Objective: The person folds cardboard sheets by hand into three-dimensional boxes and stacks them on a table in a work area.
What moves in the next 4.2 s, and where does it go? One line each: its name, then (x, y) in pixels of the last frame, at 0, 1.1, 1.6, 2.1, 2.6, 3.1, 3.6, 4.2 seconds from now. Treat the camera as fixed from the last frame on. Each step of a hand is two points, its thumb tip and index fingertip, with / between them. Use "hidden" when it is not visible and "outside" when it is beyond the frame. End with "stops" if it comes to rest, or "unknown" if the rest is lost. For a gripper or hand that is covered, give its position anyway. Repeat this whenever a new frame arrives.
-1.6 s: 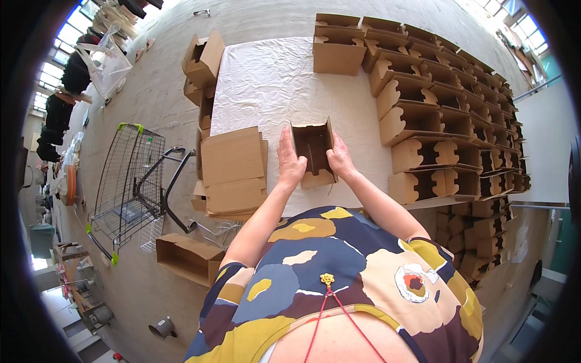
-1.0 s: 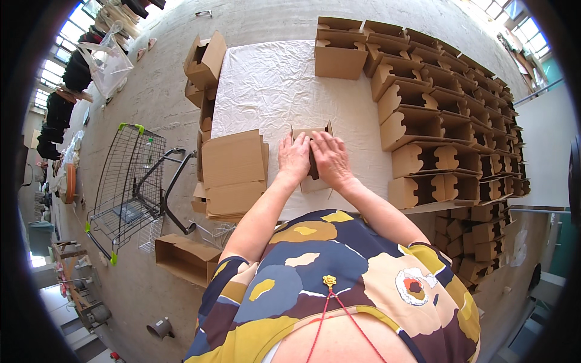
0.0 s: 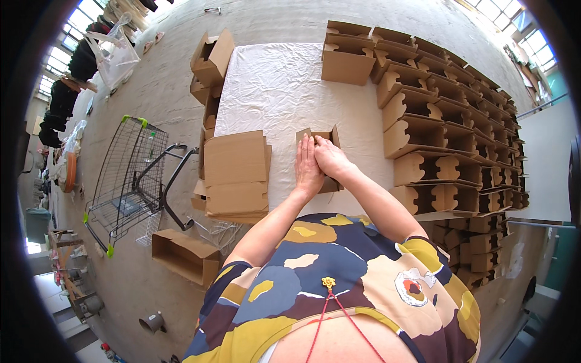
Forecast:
brown cardboard box: (320, 158) (318, 161) (313, 160) (303, 160) (306, 160) (299, 156) (297, 155) (307, 173)
left hand: (320, 163)/(310, 138) (313, 166)/(310, 146) (302, 157)/(318, 145) (306, 172)/(304, 158) (295, 171)/(291, 147) (297, 178)/(301, 146) (290, 179)/(300, 145) (302, 192)/(321, 164)
right hand: (317, 153)/(316, 144) (330, 155)/(336, 141) (337, 159)/(348, 143) (333, 162)/(335, 159) (328, 160)/(335, 153) (318, 158)/(323, 149) (322, 176)/(326, 168) (324, 189)/(319, 150)

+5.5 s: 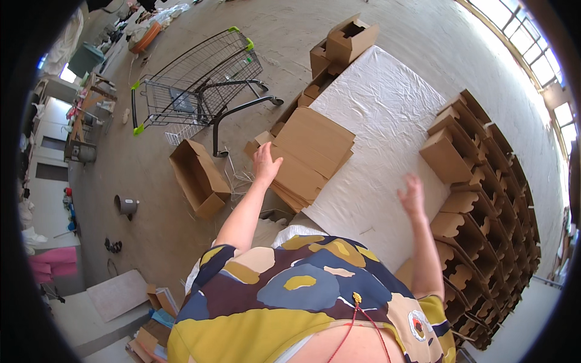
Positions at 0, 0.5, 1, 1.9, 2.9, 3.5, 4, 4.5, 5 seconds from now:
brown cardboard box blank: (307, 152) (305, 155) (306, 161) (303, 156) (310, 160) (349, 181) (353, 188) (367, 185) (380, 184)
left hand: (280, 159)/(269, 143) (299, 158)/(283, 142) (288, 164)/(271, 154) (286, 152)/(281, 137) (281, 148)/(284, 144) (342, 190)/(348, 162) (341, 189)/(350, 163) (346, 158)/(357, 136) (371, 163)/(383, 153)
right hand: (400, 191)/(405, 176) (346, 199)/(352, 184) (340, 178)/(340, 180) (325, 187)/(327, 184) (329, 193)/(328, 190) (357, 179)/(366, 172) (362, 189)/(377, 173) (385, 210)/(394, 187) (385, 203)/(397, 187)

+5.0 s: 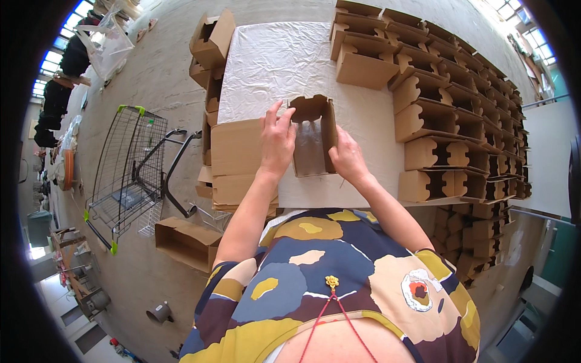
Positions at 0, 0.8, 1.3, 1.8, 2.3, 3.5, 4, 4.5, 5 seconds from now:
brown cardboard box blank: (311, 136) (308, 132) (315, 133) (313, 140) (323, 137) (323, 137) (321, 134) (324, 133) (338, 131)
left hand: (293, 124)/(295, 107) (311, 159)/(318, 152) (336, 183)/(330, 160) (309, 169)/(319, 161) (313, 165)/(311, 159) (313, 150)/(312, 143) (295, 119)/(292, 100) (305, 118)/(310, 98) (319, 140)/(328, 134)
right hand: (335, 147)/(335, 124) (332, 145)/(333, 124) (333, 146)/(335, 122) (352, 126)/(353, 116) (362, 130)/(364, 127) (361, 130)/(360, 120) (344, 146)/(347, 139) (346, 135)/(346, 129) (360, 141)/(362, 129)

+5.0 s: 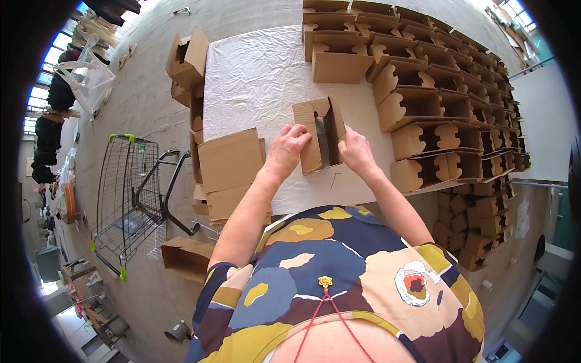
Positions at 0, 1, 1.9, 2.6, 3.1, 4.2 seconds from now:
brown cardboard box blank: (319, 133) (317, 135) (310, 134) (308, 142) (305, 142) (302, 148)
left hand: (301, 145)/(309, 138) (318, 163)/(317, 143) (297, 134)/(289, 113) (287, 156)/(286, 148) (293, 163)/(283, 155) (274, 141)/(267, 122)
right hand: (343, 139)/(343, 128) (341, 149)/(343, 135) (345, 134)/(356, 116) (344, 140)/(343, 136) (339, 133)/(339, 128) (326, 141)/(337, 121)

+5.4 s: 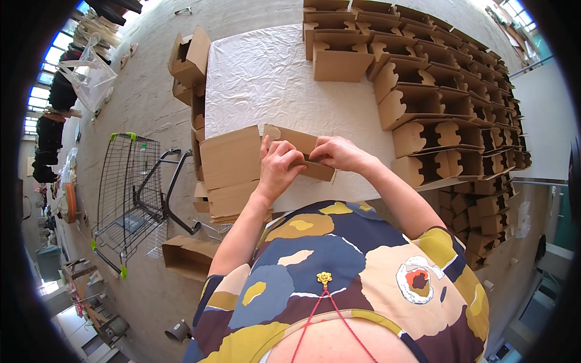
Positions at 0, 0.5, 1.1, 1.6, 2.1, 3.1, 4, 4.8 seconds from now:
brown cardboard box blank: (300, 152) (298, 155) (299, 157) (298, 156) (297, 154) (297, 149) (349, 82) (345, 102)
left hand: (304, 167)/(300, 161) (307, 170)/(298, 168) (306, 163)/(299, 163) (304, 163)/(299, 160) (297, 161)/(296, 155) (279, 143)/(273, 119) (254, 170)/(240, 156) (250, 167)/(244, 156)
right hand: (322, 161)/(312, 158) (323, 174)/(313, 174) (333, 172)/(329, 168) (333, 174)/(331, 168) (328, 174)/(319, 156) (301, 179)/(295, 145) (376, 97)/(355, 68) (362, 114)/(358, 81)

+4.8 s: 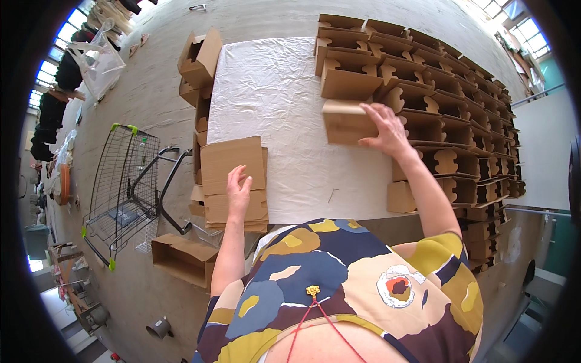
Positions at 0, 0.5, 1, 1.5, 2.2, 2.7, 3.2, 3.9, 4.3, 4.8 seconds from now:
brown cardboard box blank: (350, 123) (352, 152) (338, 150) (332, 159) (327, 164) (327, 164) (325, 165) (321, 162) (326, 165) (326, 167)
left hand: (249, 178)/(245, 166) (305, 158)/(297, 149) (294, 155)/(297, 148) (307, 156)/(294, 140) (296, 150)/(291, 137) (286, 147)/(289, 136) (304, 157)/(295, 139) (304, 158)/(292, 140) (319, 165)/(299, 127) (294, 164)/(301, 133)
right hand: (365, 138)/(365, 105) (374, 160)/(388, 152) (367, 174)/(369, 161) (357, 155)/(363, 142) (354, 159)/(359, 147) (366, 153)/(357, 145) (347, 159)/(352, 146) (340, 161)/(352, 145) (339, 167)/(364, 140) (345, 166)/(367, 138)

